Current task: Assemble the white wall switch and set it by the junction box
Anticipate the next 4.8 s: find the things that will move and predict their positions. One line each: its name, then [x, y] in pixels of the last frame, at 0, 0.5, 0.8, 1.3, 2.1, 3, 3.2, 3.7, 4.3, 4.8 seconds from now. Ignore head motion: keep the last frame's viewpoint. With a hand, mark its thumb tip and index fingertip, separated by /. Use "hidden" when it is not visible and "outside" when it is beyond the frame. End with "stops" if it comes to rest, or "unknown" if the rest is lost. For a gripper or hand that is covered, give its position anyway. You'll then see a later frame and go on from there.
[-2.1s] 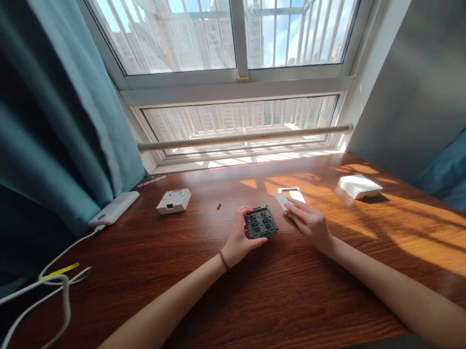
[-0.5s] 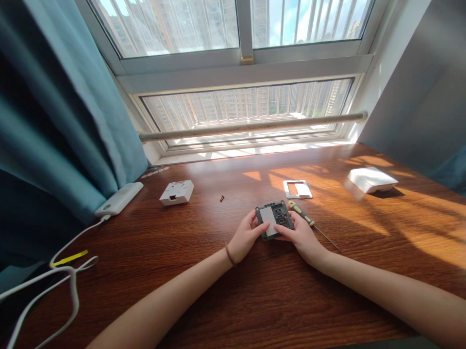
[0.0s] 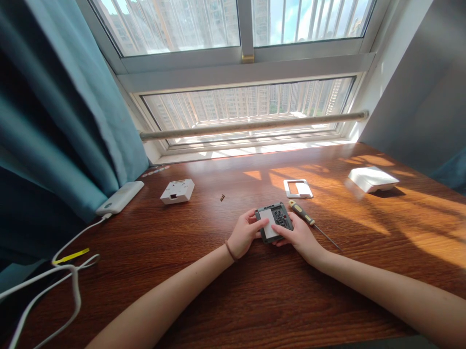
dark gray switch base: [275, 222] [275, 223] [274, 223] [254, 214] [259, 220] [266, 225] stops
white rocker button: [269, 223] [269, 224] [268, 225] [247, 214] [250, 220] [258, 226] [262, 227] stops
white rocker button: [302, 187] [302, 187] [302, 187] [304, 187] [286, 194] [283, 219] [277, 227] stops
left hand: [270, 220]/[269, 213] [270, 221]/[271, 216] [270, 222]/[270, 215] [251, 204]/[253, 205] [257, 209]/[263, 208] [265, 213]/[268, 211] [268, 217]/[271, 212] [276, 231]/[270, 216] [276, 232]/[269, 217] [268, 230]/[270, 213]
right hand: [273, 225]/[278, 220] [273, 225]/[280, 220] [273, 226]/[281, 221] [304, 189]/[308, 190] [294, 204]/[290, 196] [287, 215]/[287, 206] [280, 224]/[280, 215] [278, 224]/[280, 211] [276, 224]/[275, 221] [276, 248]/[280, 204]

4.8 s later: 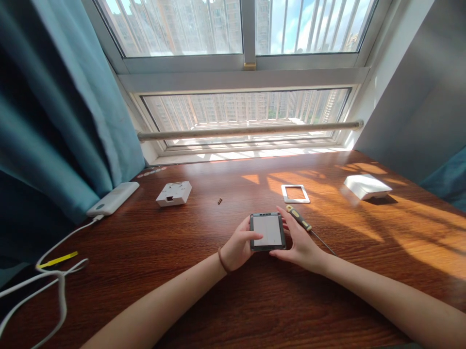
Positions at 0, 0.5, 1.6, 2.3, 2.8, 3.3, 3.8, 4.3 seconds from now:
dark gray switch base: [267, 232] [269, 229] [264, 221] [266, 229] [266, 236] [260, 244] [264, 246] [272, 226]
white rocker button: [261, 231] [264, 228] [257, 217] [259, 225] [260, 233] [254, 243] [259, 241] [266, 223]
white rocker button: [274, 230] [276, 228] [269, 216] [272, 228] [274, 233] [265, 250] [271, 248] [279, 220]
white square switch frame: [295, 193] [295, 193] [299, 190] [278, 206] [278, 203] [259, 245] [264, 245] [273, 223]
left hand: [266, 235]/[268, 218] [268, 246]/[264, 211] [265, 232]/[257, 209] [264, 233]/[260, 207] [261, 224]/[264, 221] [255, 214]/[272, 233] [265, 241]/[268, 228] [262, 234]/[267, 210]
right hand: [273, 254]/[278, 209] [273, 249]/[277, 212] [302, 197]/[299, 197] [290, 220]/[283, 215] [294, 220]/[289, 215] [286, 249]/[272, 252] [277, 232]/[277, 238] [287, 220]/[287, 228]

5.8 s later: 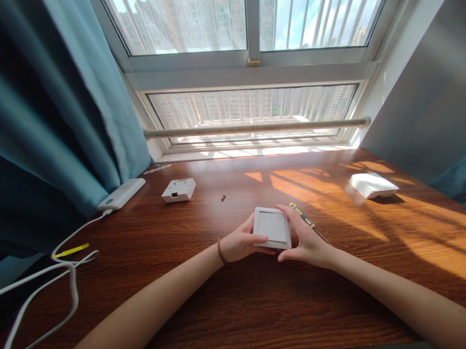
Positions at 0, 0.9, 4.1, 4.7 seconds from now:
dark gray switch base: [272, 231] [276, 239] [208, 188] [208, 187]
white rocker button: [265, 227] [270, 235] [204, 184] [204, 184]
white rocker button: [278, 228] [283, 238] [213, 184] [213, 184]
white square switch frame: [272, 228] [276, 237] [208, 186] [208, 185]
left hand: [268, 240]/[272, 214] [267, 222]/[278, 220] [212, 195]/[216, 192] [210, 195]/[214, 192]
right hand: [279, 258]/[278, 208] [289, 220]/[285, 227] [251, 178]/[249, 175] [218, 187]/[220, 187]

